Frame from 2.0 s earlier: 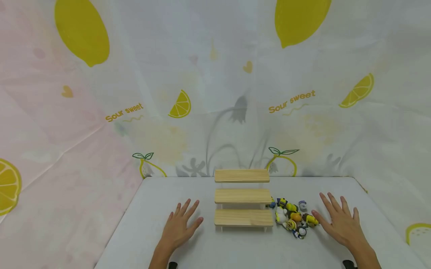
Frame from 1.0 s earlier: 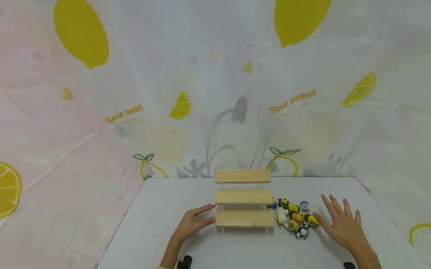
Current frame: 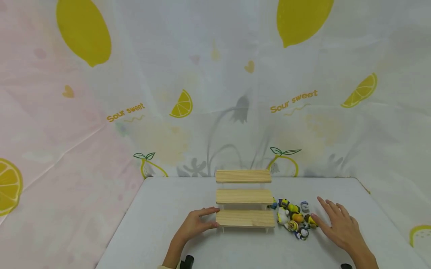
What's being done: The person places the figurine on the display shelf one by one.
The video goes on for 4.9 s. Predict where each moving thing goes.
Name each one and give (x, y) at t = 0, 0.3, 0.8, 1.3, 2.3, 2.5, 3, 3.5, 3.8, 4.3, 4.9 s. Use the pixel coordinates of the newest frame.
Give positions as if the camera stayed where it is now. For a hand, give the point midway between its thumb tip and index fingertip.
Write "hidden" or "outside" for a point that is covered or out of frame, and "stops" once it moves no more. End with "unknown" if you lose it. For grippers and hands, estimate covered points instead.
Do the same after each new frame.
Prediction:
yellow figurine with dark purple cape: (284, 203) (284, 203) (284, 203) (284, 203) (283, 203) (284, 202) (286, 205) (270, 207) (254, 210) (238, 212) (225, 214)
right hand: (312, 207) (306, 206) (290, 201) (282, 202) (282, 202) (284, 201) (286, 204) (269, 205) (253, 207) (235, 208) (222, 210)

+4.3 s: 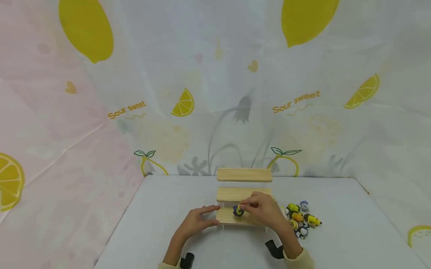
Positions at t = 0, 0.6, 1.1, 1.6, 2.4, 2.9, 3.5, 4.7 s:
yellow figurine with dark purple cape: (238, 211) (226, 213) stops
right hand: (236, 207) (223, 209) (219, 210) (220, 210) (224, 209) (244, 210) (266, 214) (286, 226)

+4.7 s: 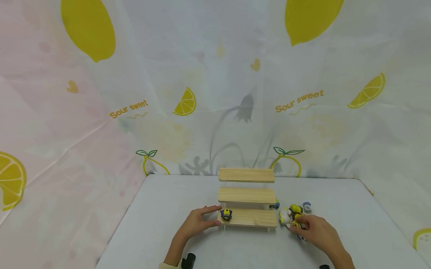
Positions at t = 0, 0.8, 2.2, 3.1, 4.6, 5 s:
small yellow, white and red figurine: (296, 225) (296, 224) (277, 212) (254, 213) (246, 214) (246, 215)
right hand: (289, 227) (291, 222) (274, 207) (250, 208) (240, 210) (241, 209)

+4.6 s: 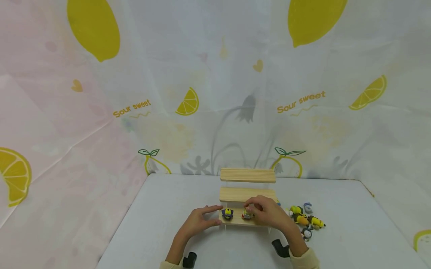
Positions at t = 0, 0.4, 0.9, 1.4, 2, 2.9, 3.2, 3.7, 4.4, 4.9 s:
right hand: (241, 210) (243, 209) (255, 208) (270, 210) (283, 217) (281, 216) (281, 221) (285, 227) (286, 230) (290, 224)

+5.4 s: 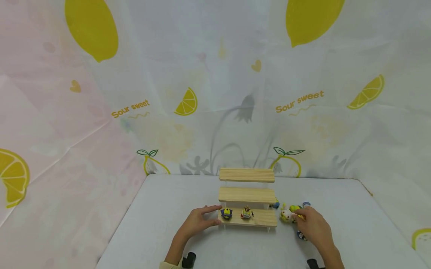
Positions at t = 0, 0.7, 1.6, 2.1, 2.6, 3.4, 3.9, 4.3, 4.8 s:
white and yellow long-eared figurine: (288, 215) (287, 213) (269, 214) stops
right hand: (290, 217) (291, 211) (274, 210) (269, 210) (268, 209) (276, 211) (285, 218) (291, 223) (298, 227)

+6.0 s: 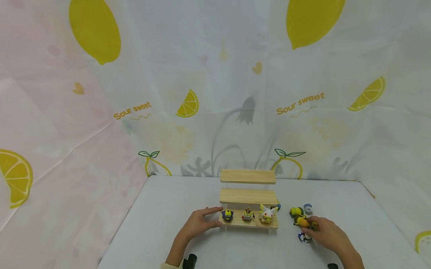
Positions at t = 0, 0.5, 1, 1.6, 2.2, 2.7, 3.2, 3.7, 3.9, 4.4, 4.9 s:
dark gray and white penguin figurine: (305, 237) (305, 237) (305, 238) (307, 231) (310, 223) (306, 212) (294, 201) (276, 191) (267, 190) (248, 188) (235, 188)
right hand: (300, 228) (301, 234) (302, 235) (302, 232) (305, 225) (301, 214) (289, 201) (271, 192) (263, 190) (243, 187) (230, 188)

